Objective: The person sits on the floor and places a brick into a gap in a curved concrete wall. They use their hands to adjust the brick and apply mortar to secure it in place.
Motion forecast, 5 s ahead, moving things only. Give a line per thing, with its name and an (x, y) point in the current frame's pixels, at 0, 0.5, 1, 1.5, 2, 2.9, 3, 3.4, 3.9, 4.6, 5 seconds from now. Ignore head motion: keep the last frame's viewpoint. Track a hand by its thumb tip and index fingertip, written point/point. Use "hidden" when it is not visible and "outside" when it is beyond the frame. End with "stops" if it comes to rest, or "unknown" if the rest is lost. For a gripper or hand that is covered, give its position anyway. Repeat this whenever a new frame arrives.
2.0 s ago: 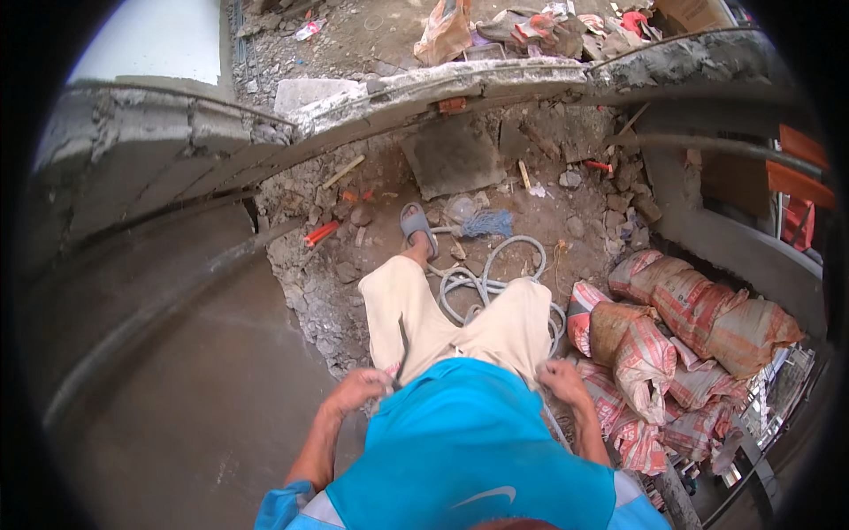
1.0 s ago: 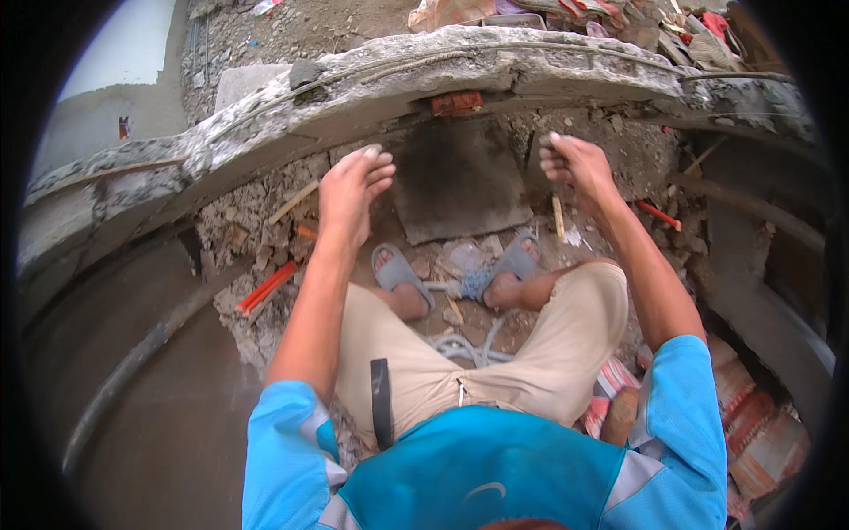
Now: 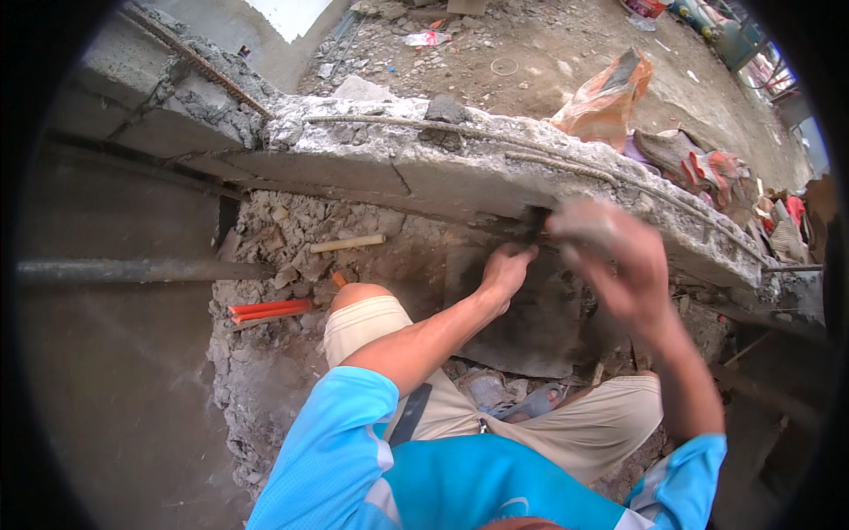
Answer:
left hand: (535, 248)/(530, 252) (580, 292)/(577, 295) (579, 295)/(578, 299) (536, 242)/(534, 246) (552, 216)/(545, 220) (549, 216)/(550, 214) (551, 219)/(552, 216) (553, 218)/(553, 216) (556, 216)/(554, 215) (499, 310)/(490, 296) (505, 307)/(496, 296)
right hand: (568, 250)/(561, 227) (480, 120)/(440, 104) (471, 113)/(440, 102) (567, 198)/(572, 195) (604, 239)/(595, 246) (593, 228)/(585, 227) (594, 231)/(587, 231) (595, 228)/(586, 228) (596, 224)/(587, 229) (527, 323)/(534, 300) (535, 324)/(541, 304)

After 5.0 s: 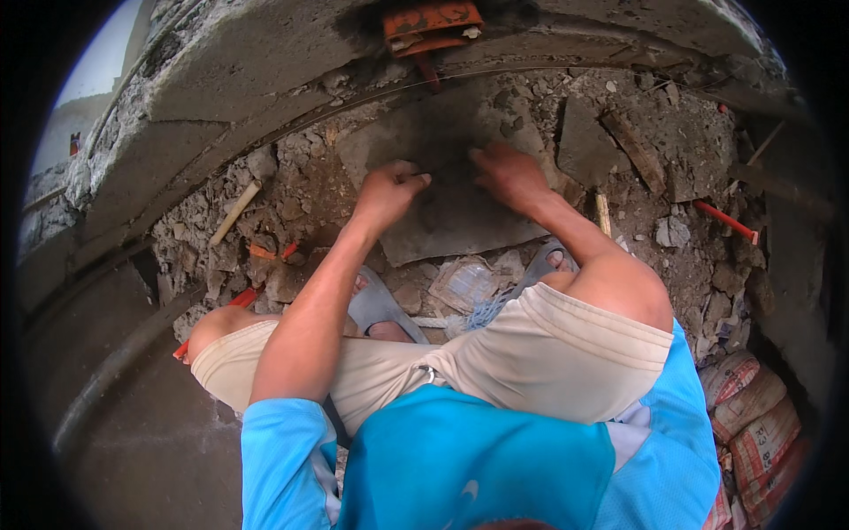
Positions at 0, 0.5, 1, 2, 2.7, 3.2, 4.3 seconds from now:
left hand: (426, 179)/(413, 172) (470, 175)/(463, 169) (467, 177)/(465, 178) (427, 114)/(433, 122) (438, 60)/(441, 53) (432, 63)/(432, 57) (424, 64)/(431, 57)
right hand: (482, 181)/(477, 154) (474, 167)/(470, 164) (473, 172)/(465, 172) (469, 136)/(472, 127) (463, 62)/(471, 44) (457, 69)/(461, 45) (458, 55)/(470, 40)

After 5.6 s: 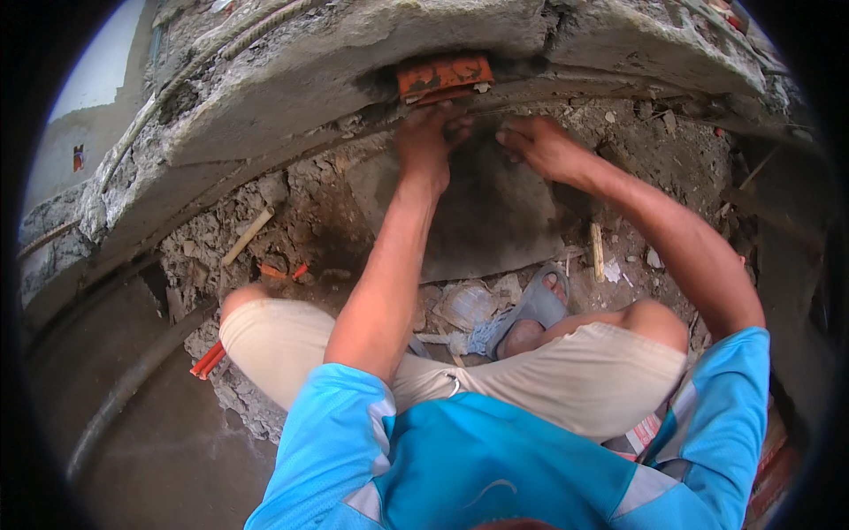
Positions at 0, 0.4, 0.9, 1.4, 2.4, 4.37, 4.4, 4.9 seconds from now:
left hand: (446, 105)/(452, 99) (421, 117)/(422, 113) (393, 77)/(418, 91) (381, 78)/(412, 85) (377, 75)/(407, 82) (387, 183)/(365, 171) (388, 178)/(366, 168) (412, 184)/(397, 176)
right hand: (499, 136)/(507, 143) (464, 110)/(453, 122) (446, 101)/(435, 107) (437, 100)/(425, 95) (449, 93)/(452, 90) (426, 165)/(431, 151) (423, 164)/(430, 151) (424, 177)/(433, 160)

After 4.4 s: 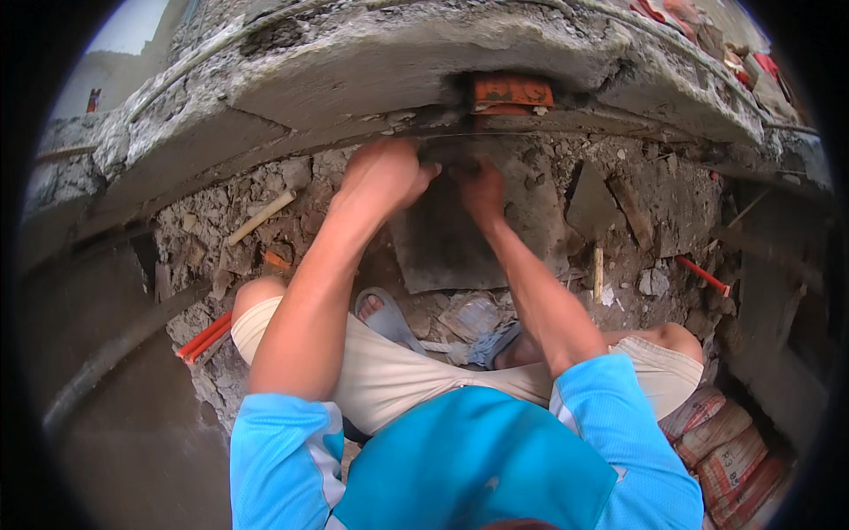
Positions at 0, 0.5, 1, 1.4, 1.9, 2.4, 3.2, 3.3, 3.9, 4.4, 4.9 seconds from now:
left hand: (434, 171)/(410, 159) (447, 184)/(428, 175) (432, 189)/(418, 173) (441, 195)/(427, 178) (460, 200)/(447, 183) (454, 210)/(440, 193) (437, 112)/(451, 113) (441, 105)/(453, 105) (460, 88)/(471, 90) stops
right hand: (453, 168)/(460, 157) (456, 180)/(466, 165) (493, 198)/(497, 176) (484, 199)/(494, 177) (481, 248)/(495, 229) (475, 247)/(491, 234) (453, 112)/(474, 97) (456, 112)/(475, 94) (472, 108)/(481, 89) (504, 128)/(483, 83) (505, 123)/(486, 78)

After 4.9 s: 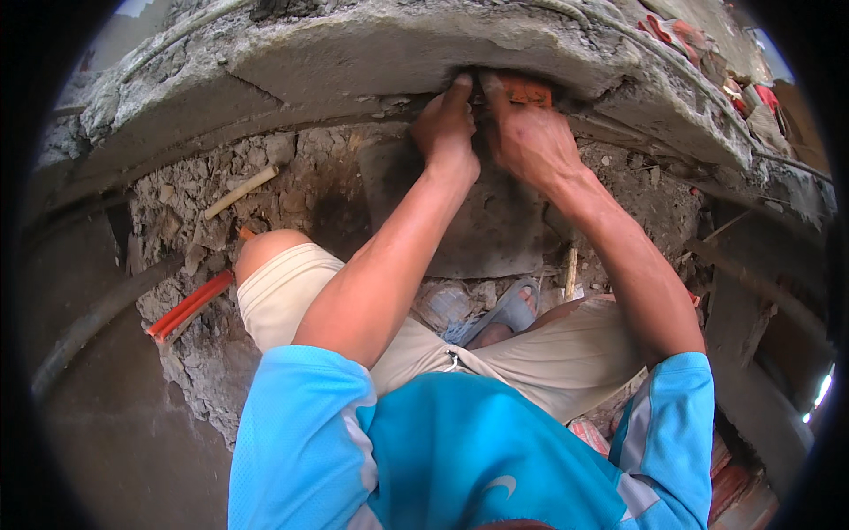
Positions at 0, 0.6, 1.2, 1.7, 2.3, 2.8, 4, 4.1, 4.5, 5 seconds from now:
left hand: (465, 81)/(472, 94) (462, 84)/(469, 106) (459, 82)/(469, 105) (456, 83)/(467, 102) (459, 91)/(461, 111) (459, 92)/(461, 114) (452, 86)/(437, 118) (460, 86)/(443, 119) (441, 92)/(423, 122) (469, 198)/(452, 182)
right hand: (502, 125)/(489, 78) (511, 135)/(509, 86) (498, 128)/(484, 73) (494, 122)/(473, 73) (503, 140)/(492, 78) (499, 143)/(485, 88) (513, 136)/(501, 73) (517, 139)/(507, 75) (538, 177)/(530, 143) (521, 183)/(520, 166)

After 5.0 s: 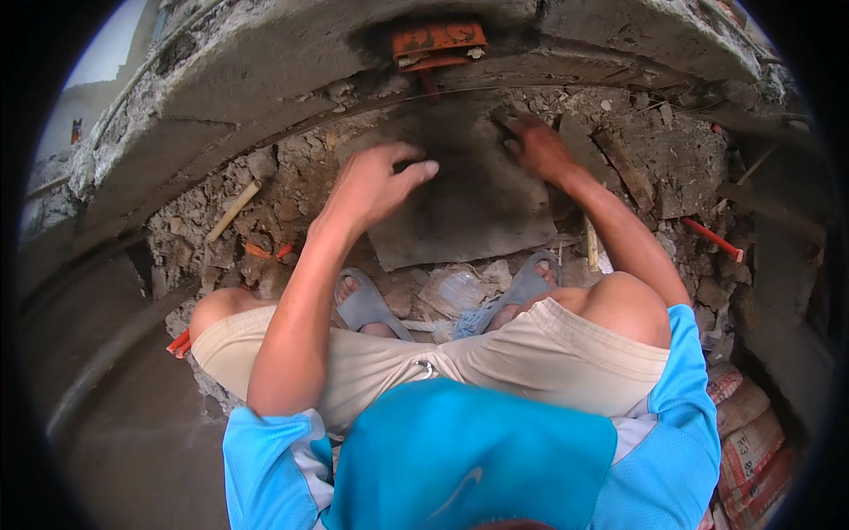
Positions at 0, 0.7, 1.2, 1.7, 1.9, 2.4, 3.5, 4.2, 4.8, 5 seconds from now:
flat gray piece of mortar: hidden hidden hidden hidden (437, 180) (453, 169) (449, 178) (503, 45) (494, 43) (494, 43)
left hand: (430, 168)/(416, 156) (411, 217)/(394, 191) (412, 208)/(394, 184) (419, 192)/(392, 172) (426, 191)/(404, 185) (451, 180)/(432, 161) (438, 181)/(424, 168) (376, 63)/(376, 74) (388, 46)/(399, 57) (387, 48)/(397, 57)
right hand: (509, 144)/(504, 126) (447, 167)/(444, 159) (441, 171)/(439, 152) (438, 177)/(444, 162) (443, 180)/(443, 176) (464, 183)/(466, 161) (466, 178)/(460, 171) (501, 60)/(518, 40) (480, 50)/(500, 50) (486, 57)/(507, 44)

